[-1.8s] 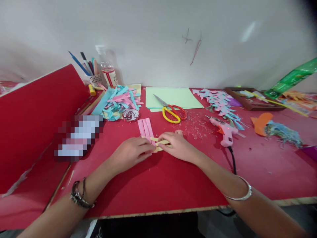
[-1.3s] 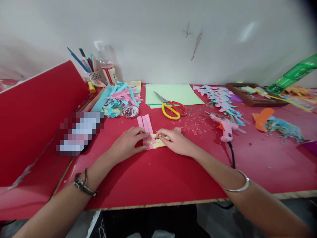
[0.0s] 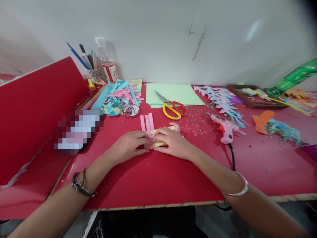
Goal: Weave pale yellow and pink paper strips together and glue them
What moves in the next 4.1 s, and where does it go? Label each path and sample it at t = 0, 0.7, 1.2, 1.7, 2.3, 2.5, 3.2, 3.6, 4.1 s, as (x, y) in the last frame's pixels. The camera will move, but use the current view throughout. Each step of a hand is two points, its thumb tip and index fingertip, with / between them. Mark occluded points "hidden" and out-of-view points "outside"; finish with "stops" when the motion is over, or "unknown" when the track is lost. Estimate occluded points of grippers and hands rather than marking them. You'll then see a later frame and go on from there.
left hand: (149, 150)/(149, 149) (149, 149)/(148, 149) (150, 149)/(152, 148) (150, 148)/(152, 148) (148, 147)/(152, 135) (149, 148)/(152, 137) (150, 146)/(152, 132) (151, 147)/(151, 130) (150, 146)/(153, 132)
right hand: (155, 148)/(153, 144) (155, 148)/(154, 147) (159, 137)/(156, 131) (165, 131)/(158, 131) (157, 132)/(157, 135) (158, 133)/(158, 137) (158, 135)/(158, 139) (159, 134)/(161, 140) (160, 135)/(162, 140)

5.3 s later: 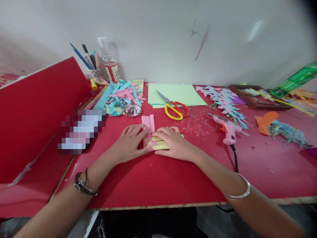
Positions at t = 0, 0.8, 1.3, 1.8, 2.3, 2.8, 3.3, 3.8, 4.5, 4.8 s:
left hand: (151, 149)/(150, 131) (149, 151)/(149, 143) (148, 150)/(144, 150) (146, 150)/(143, 150) (146, 150)/(144, 149) (114, 117)/(115, 112) (140, 132)/(141, 122) (151, 149)/(151, 131) stops
right hand: (155, 152)/(152, 139) (152, 151)/(152, 141) (151, 149)/(152, 142) (150, 150)/(152, 142) (155, 146)/(157, 145) (155, 153)/(155, 145) (155, 152)/(156, 144) (155, 151)/(154, 143) (155, 152)/(154, 145) (161, 127)/(150, 126)

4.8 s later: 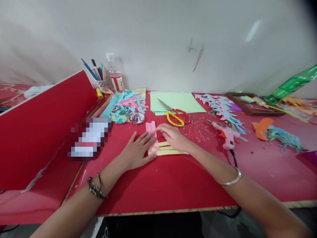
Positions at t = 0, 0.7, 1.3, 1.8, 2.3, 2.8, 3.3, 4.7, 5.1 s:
left hand: (157, 155)/(158, 137) (157, 154)/(157, 138) (157, 155)/(158, 139) (157, 156)/(157, 139) (158, 156)/(157, 139) (156, 154)/(158, 139) (154, 158)/(152, 157) (156, 147)/(152, 149) (153, 145)/(147, 152)
right hand: (164, 133)/(154, 132) (149, 123)/(151, 124) (150, 122)/(151, 123) (161, 158)/(157, 149) (159, 156)/(156, 152) (159, 155)/(157, 151) (163, 153)/(161, 152) (186, 126)/(181, 127) (223, 139)/(230, 144)

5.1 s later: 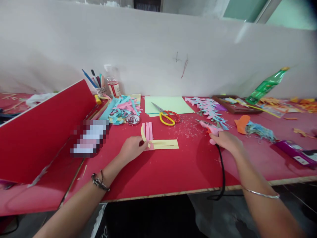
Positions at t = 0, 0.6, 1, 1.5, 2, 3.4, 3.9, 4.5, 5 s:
pink and pale yellow woven paper strips: (153, 141) (152, 142) (151, 143) (151, 143) (151, 143) (152, 143) (153, 141) (154, 147) (150, 182)
pink hot glue gun: (213, 130) (206, 126) (188, 136) (186, 138) (186, 139) (179, 142) (189, 138) (215, 137) (213, 137)
left hand: (147, 142)/(142, 149) (146, 140)/(146, 149) (146, 139)/(146, 149) (144, 139)/(144, 148) (142, 138)/(143, 147) (145, 139)/(145, 149) (144, 136)/(144, 146) (153, 173)/(156, 149) (143, 196)/(152, 186)
right hand: (209, 135)/(215, 139) (204, 135)/(205, 138) (184, 148)/(195, 140) (183, 150)/(192, 142) (183, 150)/(192, 142) (183, 154)/(186, 144) (186, 151)/(191, 146) (212, 146)/(219, 146) (210, 147)/(218, 145)

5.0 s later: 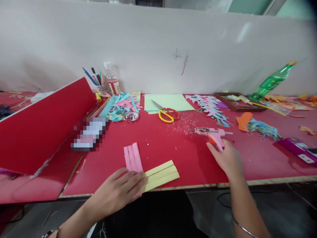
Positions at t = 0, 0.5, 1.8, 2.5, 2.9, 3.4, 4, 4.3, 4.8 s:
pink and pale yellow woven paper strips: (146, 177) (143, 157) (150, 116) (145, 142) (145, 142) (147, 142) (147, 145) (148, 146) (150, 147)
left hand: (139, 189)/(148, 181) (137, 156)/(127, 171) (141, 117)/(148, 115) (97, 122)/(99, 114) (114, 140)/(117, 132) (141, 152)/(140, 140) (140, 153)/(141, 147) (142, 155)/(144, 150) (142, 155)/(146, 151)
right hand: (208, 143)/(217, 142) (205, 141)/(211, 140) (153, 111)/(153, 112) (178, 136)/(175, 138) (178, 138)/(175, 138) (154, 154)/(147, 137) (152, 155)/(150, 143) (149, 153)/(148, 142) (147, 138)/(144, 136)

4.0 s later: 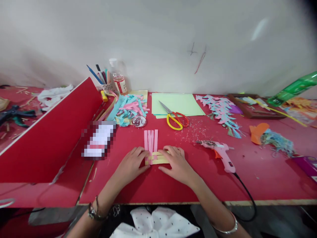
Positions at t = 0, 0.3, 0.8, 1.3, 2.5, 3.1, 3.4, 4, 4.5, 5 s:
pink and pale yellow woven paper strips: (155, 155) (156, 156) (158, 156) (158, 156) (158, 154) (161, 152) (162, 153) (157, 154) stops
pink hot glue gun: (220, 149) (220, 149) (220, 149) (220, 149) (220, 149) (220, 149) (219, 148) (196, 152) (182, 154) (181, 153)
left hand: (148, 163)/(150, 156) (150, 165)/(152, 160) (151, 165)/(154, 160) (150, 164)/(155, 159) (150, 164)/(154, 158) (164, 164)/(164, 158) (164, 163)/(161, 162) (151, 153)/(156, 158) (146, 155)/(151, 162) (146, 155)/(151, 161)
right hand: (160, 166)/(158, 152) (157, 164)/(156, 152) (155, 147)/(152, 144) (154, 141)/(155, 141) (153, 132)/(148, 130) (224, 155)/(229, 149) (223, 159)/(226, 158) (191, 165)/(202, 157) (183, 166)/(189, 154) (186, 165)/(188, 154)

